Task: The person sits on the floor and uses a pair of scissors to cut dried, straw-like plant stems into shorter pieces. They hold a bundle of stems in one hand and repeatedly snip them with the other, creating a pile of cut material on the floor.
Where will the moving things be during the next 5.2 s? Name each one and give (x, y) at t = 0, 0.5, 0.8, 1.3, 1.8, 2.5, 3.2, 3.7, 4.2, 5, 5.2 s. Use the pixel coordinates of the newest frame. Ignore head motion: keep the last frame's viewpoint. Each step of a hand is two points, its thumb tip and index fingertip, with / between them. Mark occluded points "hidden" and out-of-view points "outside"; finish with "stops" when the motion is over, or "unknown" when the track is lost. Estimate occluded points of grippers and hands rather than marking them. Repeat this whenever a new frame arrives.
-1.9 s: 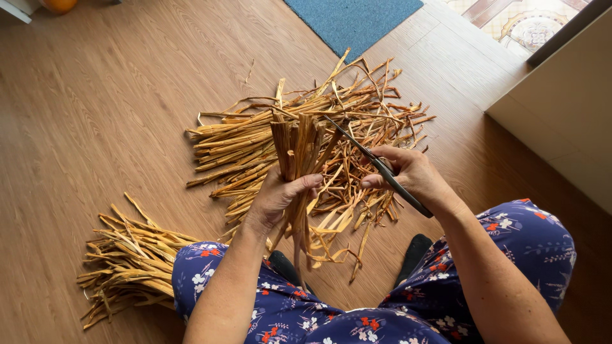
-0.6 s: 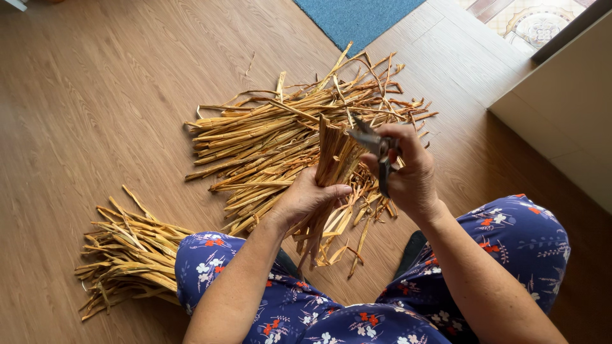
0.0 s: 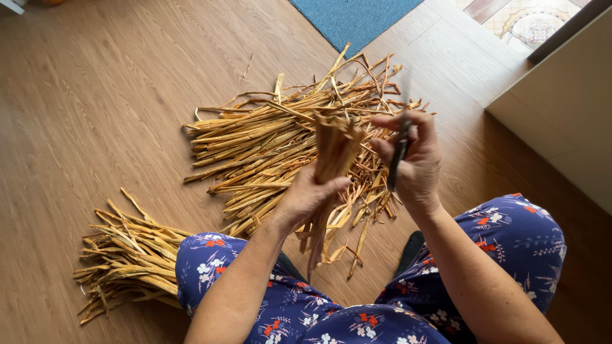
dark-handled metal scissors: (402, 136) (381, 126) (482, 103) (478, 175) (387, 169) (388, 167) (374, 156) (362, 165) (381, 158) (381, 152) (394, 148)
small bundle of dried stems: (328, 182) (349, 169) (395, 135) (324, 157) (256, 142) (246, 139) (291, 166) (290, 161) (274, 162) (272, 165) (266, 166)
left hand: (348, 180)/(344, 174) (366, 180)/(357, 151) (366, 180)/(370, 178) (257, 110)/(279, 107) (200, 86)/(202, 77) (263, 130)/(264, 141) (312, 169)/(308, 150) (308, 165)/(304, 147) (292, 160)/(286, 169) (291, 166)/(285, 173) (283, 167)/(277, 175)
right hand: (372, 143)/(390, 119) (340, 157)/(361, 112) (404, 114)/(436, 92) (378, 189)/(424, 149) (350, 194)/(348, 188) (371, 174)/(378, 136) (358, 169)/(361, 150) (346, 180)/(354, 154) (359, 162)/(366, 145) (364, 160)/(367, 149) (373, 151)/(378, 141)

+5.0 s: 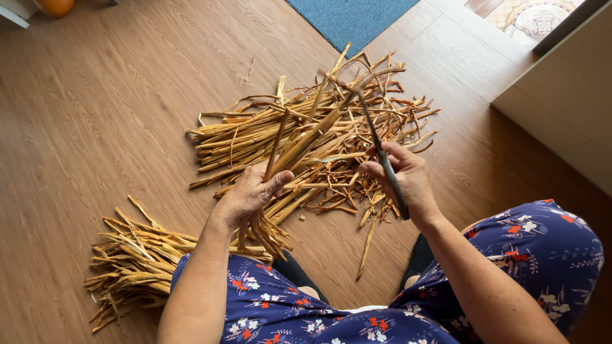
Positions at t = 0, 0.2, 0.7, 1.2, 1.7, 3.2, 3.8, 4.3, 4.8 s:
dark-handled metal scissors: (382, 157) (396, 152) (393, 153) (365, 185) (356, 189) (359, 176) (354, 179) (363, 170) (366, 161)
small bundle of dried stems: (273, 174) (266, 175) (260, 183) (243, 172) (247, 176) (247, 182) (246, 182) (233, 183) (229, 186)
left hand: (292, 175)/(286, 182) (283, 176)/(278, 184) (277, 182)/(270, 191) (260, 163)/(264, 169) (273, 171)/(270, 170) (270, 187)/(272, 177) (270, 187)/(274, 175) (258, 186)/(254, 182) (253, 191)/(256, 173)
right hand: (366, 166)/(368, 154) (374, 156)/(379, 145) (374, 160)/(375, 147) (347, 195)/(350, 178) (339, 202)/(344, 185) (350, 178)/(342, 179) (345, 185)/(339, 184) (355, 172)/(346, 177) (360, 161)/(355, 168)

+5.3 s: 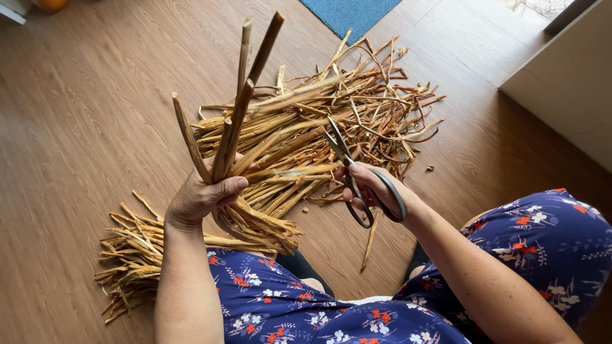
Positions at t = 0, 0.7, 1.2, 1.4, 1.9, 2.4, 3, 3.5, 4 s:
dark-handled metal scissors: (353, 170) (380, 154) (351, 184) (343, 181) (362, 164) (343, 166) (476, 106) (473, 108) hidden
small bundle of dried stems: (221, 177) (215, 176) (192, 168) (198, 174) (224, 162) (315, 138) (421, 126) (400, 145) (71, 244)
left hand: (243, 180)/(247, 164) (236, 177)/(236, 160) (211, 159)/(212, 145) (219, 165)/(220, 150) (239, 137)/(240, 139) (313, 129)/(316, 108) (390, 203)/(388, 164) (384, 232)/(388, 186) (51, 213)/(63, 195)
right hand: (354, 166)/(338, 176) (363, 155)/(363, 150) (347, 180)/(336, 185) (340, 181)/(329, 185) (342, 181)/(347, 155) (321, 180)/(330, 135) (443, 88)/(444, 85) (458, 80)/(450, 76) unknown

